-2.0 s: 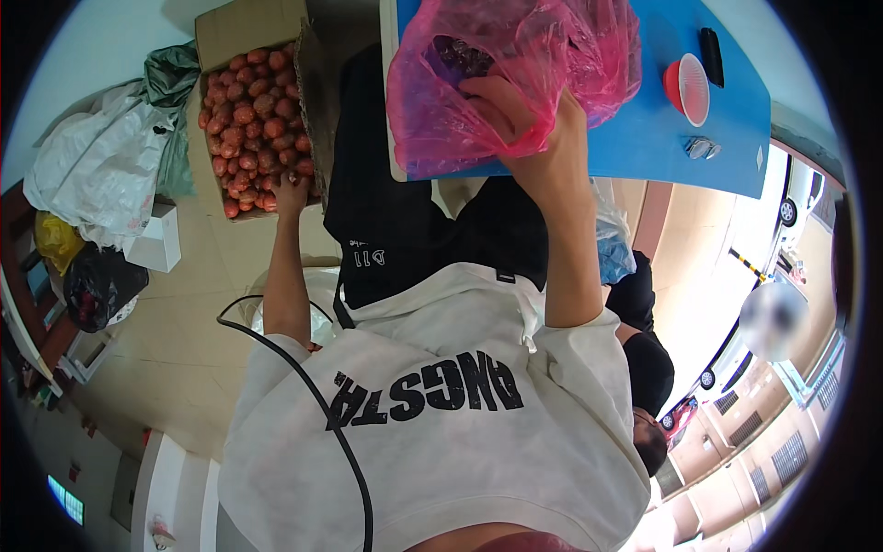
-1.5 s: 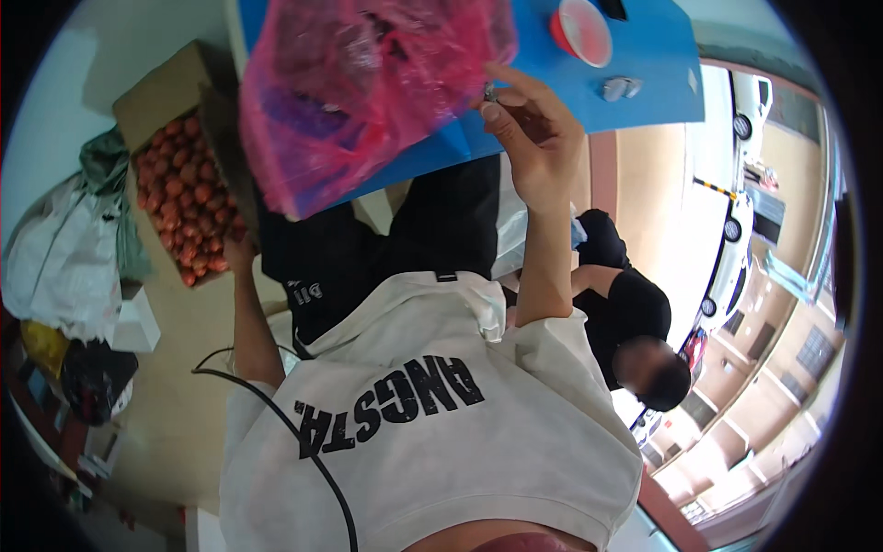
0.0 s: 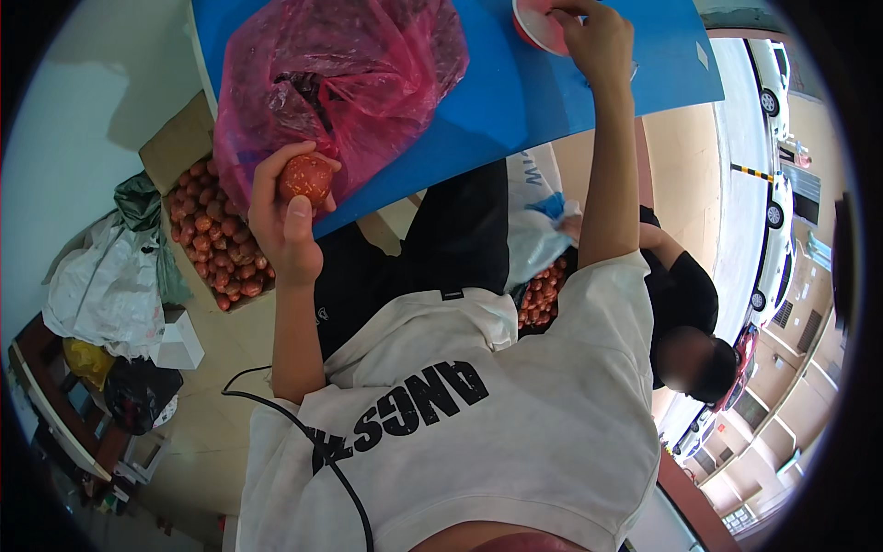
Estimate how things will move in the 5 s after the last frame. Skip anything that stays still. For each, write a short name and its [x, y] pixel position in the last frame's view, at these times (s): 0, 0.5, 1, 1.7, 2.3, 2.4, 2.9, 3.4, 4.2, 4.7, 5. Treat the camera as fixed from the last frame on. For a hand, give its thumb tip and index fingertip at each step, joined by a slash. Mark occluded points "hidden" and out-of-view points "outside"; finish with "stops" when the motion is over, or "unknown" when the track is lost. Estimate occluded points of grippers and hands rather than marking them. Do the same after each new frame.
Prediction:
red speckled artificial fruit: [306, 179] [298, 177] [300, 178] [306, 184] [318, 176] [321, 174] [326, 171] [331, 173] [348, 175] [455, 208] [543, 157]
small dark stem: [548, 12] [378, 120] [358, 161] [344, 196] [359, 181] [362, 179] [365, 178] [367, 184] hidden hidden hidden
left hand: [299, 194]/[307, 143] [280, 177]/[295, 133] [290, 174]/[293, 132] [280, 157]/[314, 148] [309, 146]/[329, 145] [313, 146]/[330, 146] [325, 146]/[338, 147] [330, 150]/[345, 152] [349, 154]/[355, 150] [377, 174]/[389, 149] [309, 171]/[332, 151]
right hand: [561, 14]/[561, 15] [398, 121]/[400, 102] [367, 172]/[371, 147] [355, 207]/[357, 194] [367, 188]/[372, 172] [369, 186]/[374, 170] [374, 181]/[375, 173] [379, 185]/[376, 181] [381, 192]/[374, 163] [454, 234]/[461, 188] [541, 170]/[549, 153]

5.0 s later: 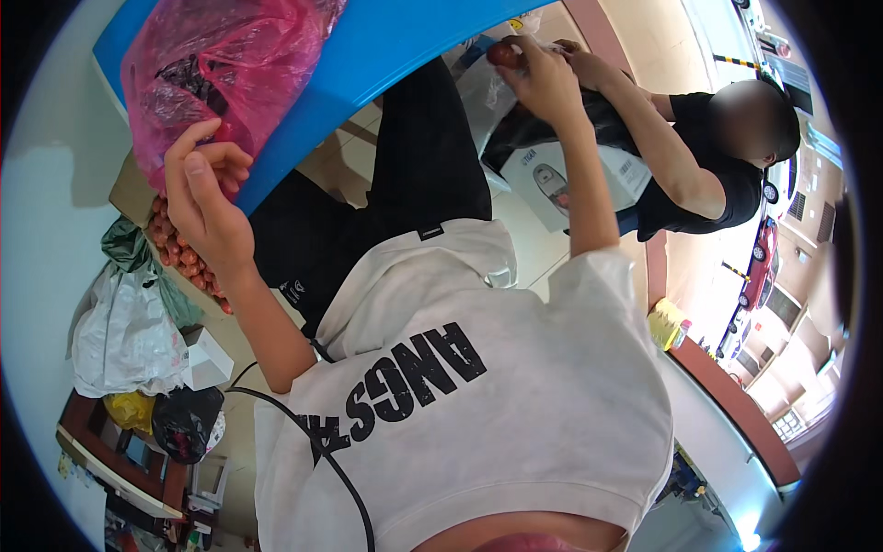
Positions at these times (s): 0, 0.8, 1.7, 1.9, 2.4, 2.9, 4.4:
red speckled artificial fruit: hidden hidden hidden hidden hidden [181, 290] [211, 149]
small dark stem: hidden hidden [290, 44] outside outside outside [240, 121]
left hand: [192, 157]/[219, 124] [192, 167]/[190, 154] [258, 260]/[246, 263] [253, 266]/[241, 270] [226, 261]/[219, 266] [182, 273]/[168, 258] [193, 134]/[227, 121]
right hand: [505, 70]/[510, 49] [398, 92]/[389, 84] [295, 37]/[276, 32] outside outside outside [246, 113]/[251, 111]

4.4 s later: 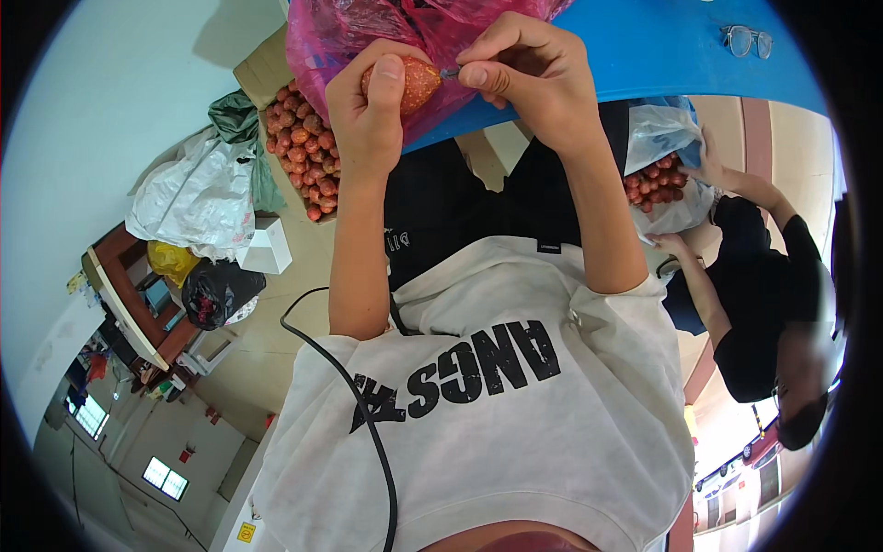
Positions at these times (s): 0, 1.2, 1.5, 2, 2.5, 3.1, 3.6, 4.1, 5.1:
red speckled artificial fruit: [406, 83] [412, 90] [412, 87] [413, 82] [502, 100] hidden hidden hidden hidden
left hand: [395, 61]/[430, 63] [406, 68]/[435, 76] [407, 63]/[439, 72] [385, 59]/[431, 64] [318, 54]/[383, 33] [219, 181]/[230, 163] [343, 185]/[347, 181] [370, 177]/[358, 182] [367, 178]/[357, 174]
right hand: [460, 68]/[463, 69] [447, 82]/[449, 81] [445, 82]/[444, 72] [446, 67]/[464, 97] [550, 122]/[549, 144] [703, 210]/[697, 221] [694, 175]/[691, 177] [447, 58]/[425, 37] outside

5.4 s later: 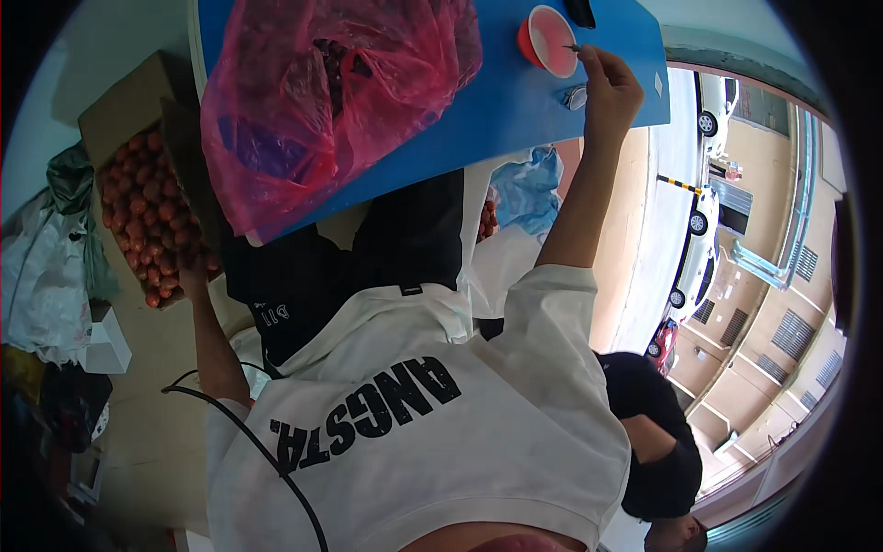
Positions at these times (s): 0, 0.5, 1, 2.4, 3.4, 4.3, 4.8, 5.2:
red speckled artificial fruit: hidden hidden [263, 163] [268, 168] [285, 168] [436, 178] [508, 237] hidden
small dark stem: [573, 48] [560, 47] [437, 85] [310, 170] [317, 169] [462, 196] hidden hidden
left hand: [196, 255]/[185, 248] [166, 241]/[162, 236] [236, 171]/[267, 117] [266, 137]/[290, 139] [290, 139]/[307, 143] [105, 234]/[131, 187] [179, 240]/[171, 242] [209, 266]/[195, 256]
right hand: [589, 53]/[587, 51] [572, 46]/[578, 48] [464, 82]/[459, 75] [319, 164]/[324, 164] [313, 172]/[323, 167] [464, 195]/[471, 196] [533, 224]/[525, 229] [534, 152]/[519, 157]

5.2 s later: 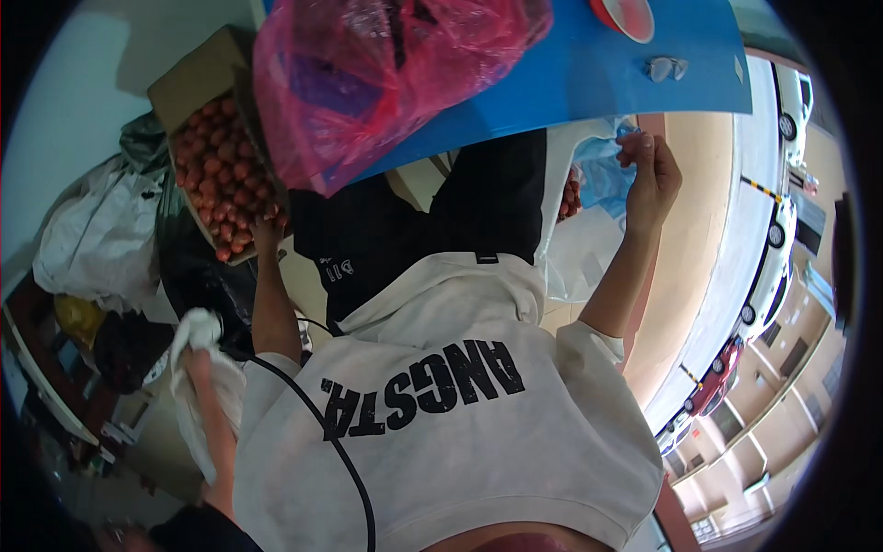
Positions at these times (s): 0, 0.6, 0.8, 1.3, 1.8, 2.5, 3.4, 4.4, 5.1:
pink plastic bag: [384, 69] [384, 69] [384, 69] [384, 69] [405, 36] [455, 28] [458, 31] [442, 43] [510, 91]
red speckled artificial fruit: hidden hidden hidden hidden [289, 202] [368, 141] [354, 141] [354, 141] [349, 149]
small dark stem: hidden hidden hidden hidden [507, 17] [738, 105] [614, 13] [565, 158] [404, 148]
left hand: [277, 221]/[263, 211] [275, 220]/[260, 214] [275, 212]/[263, 209] [257, 191]/[256, 182] [279, 198]/[291, 166] [359, 131]/[372, 117] [342, 128]/[347, 101] [331, 117]/[357, 104] [313, 114]/[362, 119]
right hand: [639, 138]/[622, 140] [414, 48]/[398, 31] [430, 46]/[420, 27] [411, 17]/[410, 7] outside [748, 121]/[752, 107] [635, 21]/[629, 19] [584, 153]/[603, 140] [415, 147]/[419, 132]

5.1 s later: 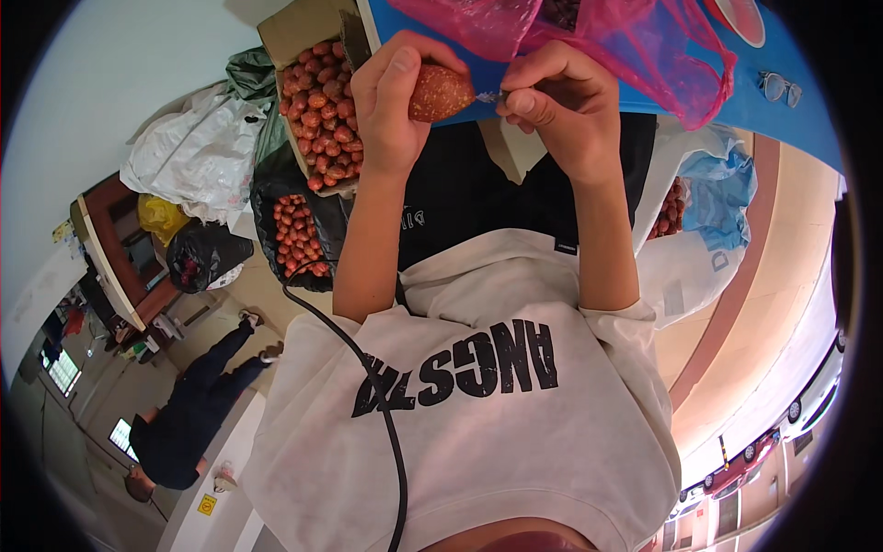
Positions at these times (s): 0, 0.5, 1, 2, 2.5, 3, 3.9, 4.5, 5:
left hand: [404, 53]/[455, 66] [423, 54]/[461, 71] [416, 57]/[462, 85] [418, 48]/[464, 71] [404, 51]/[446, 74] [402, 47]/[445, 66] [400, 50]/[445, 68] [393, 53]/[448, 70] [399, 46]/[455, 65]
right hand: [503, 99]/[508, 85] [498, 102]/[501, 89] [494, 97]/[504, 86] [495, 90]/[502, 85] [489, 97]/[495, 92] [490, 85]/[498, 84] [488, 84]/[498, 85] [481, 86]/[491, 87] [481, 91]/[489, 85]

